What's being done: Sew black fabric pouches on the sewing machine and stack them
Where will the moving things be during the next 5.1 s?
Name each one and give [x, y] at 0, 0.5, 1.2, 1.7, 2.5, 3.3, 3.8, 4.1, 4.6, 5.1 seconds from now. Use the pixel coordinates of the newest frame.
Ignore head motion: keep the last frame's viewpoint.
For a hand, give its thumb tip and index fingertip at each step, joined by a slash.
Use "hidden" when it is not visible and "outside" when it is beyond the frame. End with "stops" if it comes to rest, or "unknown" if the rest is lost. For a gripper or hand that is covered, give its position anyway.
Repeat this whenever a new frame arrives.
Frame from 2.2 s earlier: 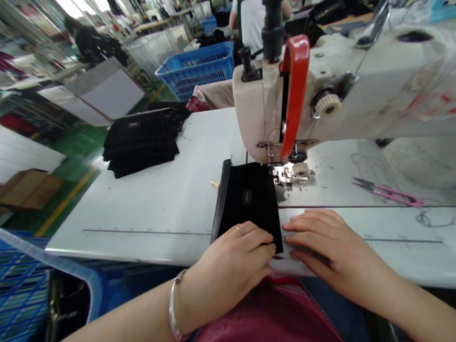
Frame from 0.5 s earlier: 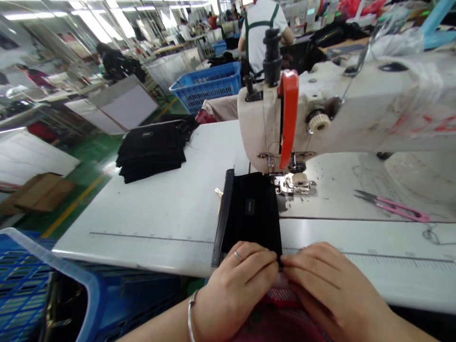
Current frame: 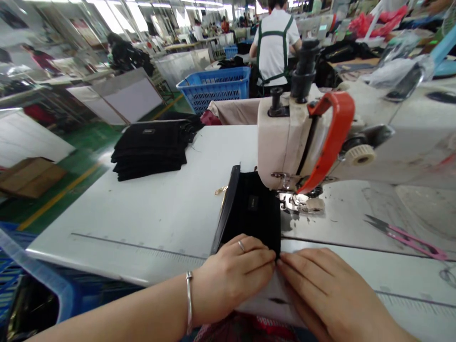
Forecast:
black zippered fabric pouch: [250, 214] [250, 190] [248, 170] [247, 169] [247, 247] [246, 241] [247, 241] [247, 242] [247, 238] [242, 223]
left hand: [271, 279]/[280, 272] [272, 236]/[279, 236] [270, 197]/[276, 203] [269, 197]/[276, 204] [267, 222]/[285, 216] [273, 219]/[282, 213] [275, 227]/[281, 223] [271, 226]/[280, 213] [266, 223]/[282, 213] [284, 263]/[286, 232]
right hand: [298, 287]/[278, 269] [285, 243]/[278, 233] [286, 219]/[281, 210] [284, 221]/[279, 211] [304, 239]/[283, 235] [295, 234]/[281, 225] [303, 231]/[287, 227] [299, 233]/[280, 222] [305, 237]/[279, 225] [301, 233]/[284, 230]

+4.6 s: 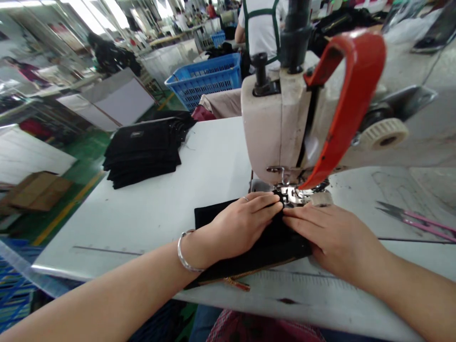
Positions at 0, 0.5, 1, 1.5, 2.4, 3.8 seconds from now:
black zippered fabric pouch: [249, 237] [243, 222] [243, 222] [243, 202] [247, 200] [243, 188]
left hand: [269, 221]/[285, 209] [291, 262]/[291, 229] [289, 259]/[291, 238] [283, 232]/[284, 218] [272, 215]/[277, 210] [278, 219]/[287, 217]
right hand: [311, 231]/[283, 221] [308, 228]/[289, 226] [306, 228]/[289, 229] [307, 218]/[291, 213] [300, 218]/[290, 216] [294, 219]/[288, 217]

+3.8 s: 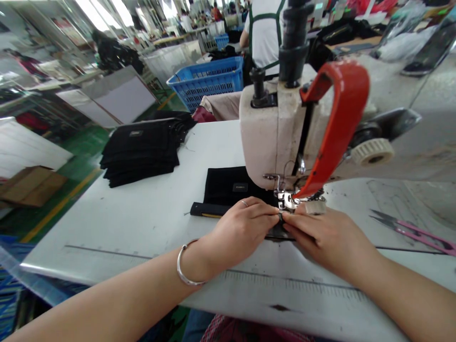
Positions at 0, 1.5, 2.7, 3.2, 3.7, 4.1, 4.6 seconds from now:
black zippered fabric pouch: [240, 192] [240, 186] [239, 187] [238, 188] [239, 187] [238, 187] [239, 181]
left hand: [274, 224]/[283, 222] [273, 214]/[278, 212] [269, 213]/[278, 213] [274, 215]/[279, 215] [272, 213]/[278, 215] [274, 211]/[279, 214] [274, 203]/[276, 205]
right hand: [290, 225]/[284, 222] [299, 203]/[295, 206] [290, 216]/[284, 210] [295, 216]/[288, 220] [290, 217]/[284, 216] [291, 218]/[282, 214] [289, 211]/[283, 206]

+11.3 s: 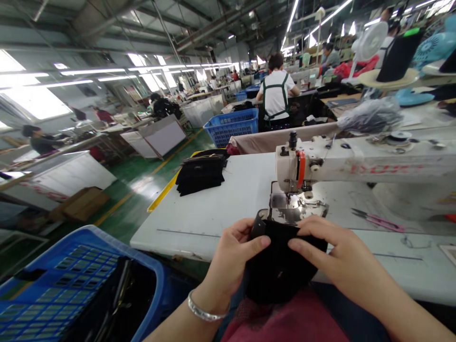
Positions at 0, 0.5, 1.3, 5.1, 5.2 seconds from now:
black zippered fabric pouch: [281, 258] [283, 263] [290, 260] [257, 231] [258, 232]
left hand: [273, 241]/[268, 226] [267, 239]/[262, 228] [268, 237]/[263, 230] [278, 209]/[279, 209] [278, 209]/[279, 209]
right hand: [293, 241]/[296, 250] [305, 244]/[311, 247] [322, 238]/[331, 242] [296, 223]/[282, 219] [291, 223]/[278, 218]

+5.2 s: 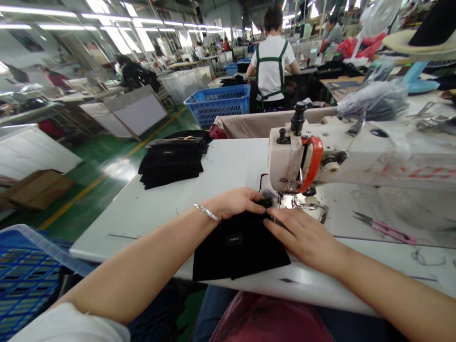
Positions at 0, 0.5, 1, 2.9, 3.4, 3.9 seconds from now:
black zippered fabric pouch: [241, 244] [246, 216] [255, 215] [249, 210] [249, 208] [253, 210]
right hand: [285, 234]/[268, 226] [278, 219]/[266, 210] [284, 227]/[274, 215] unknown

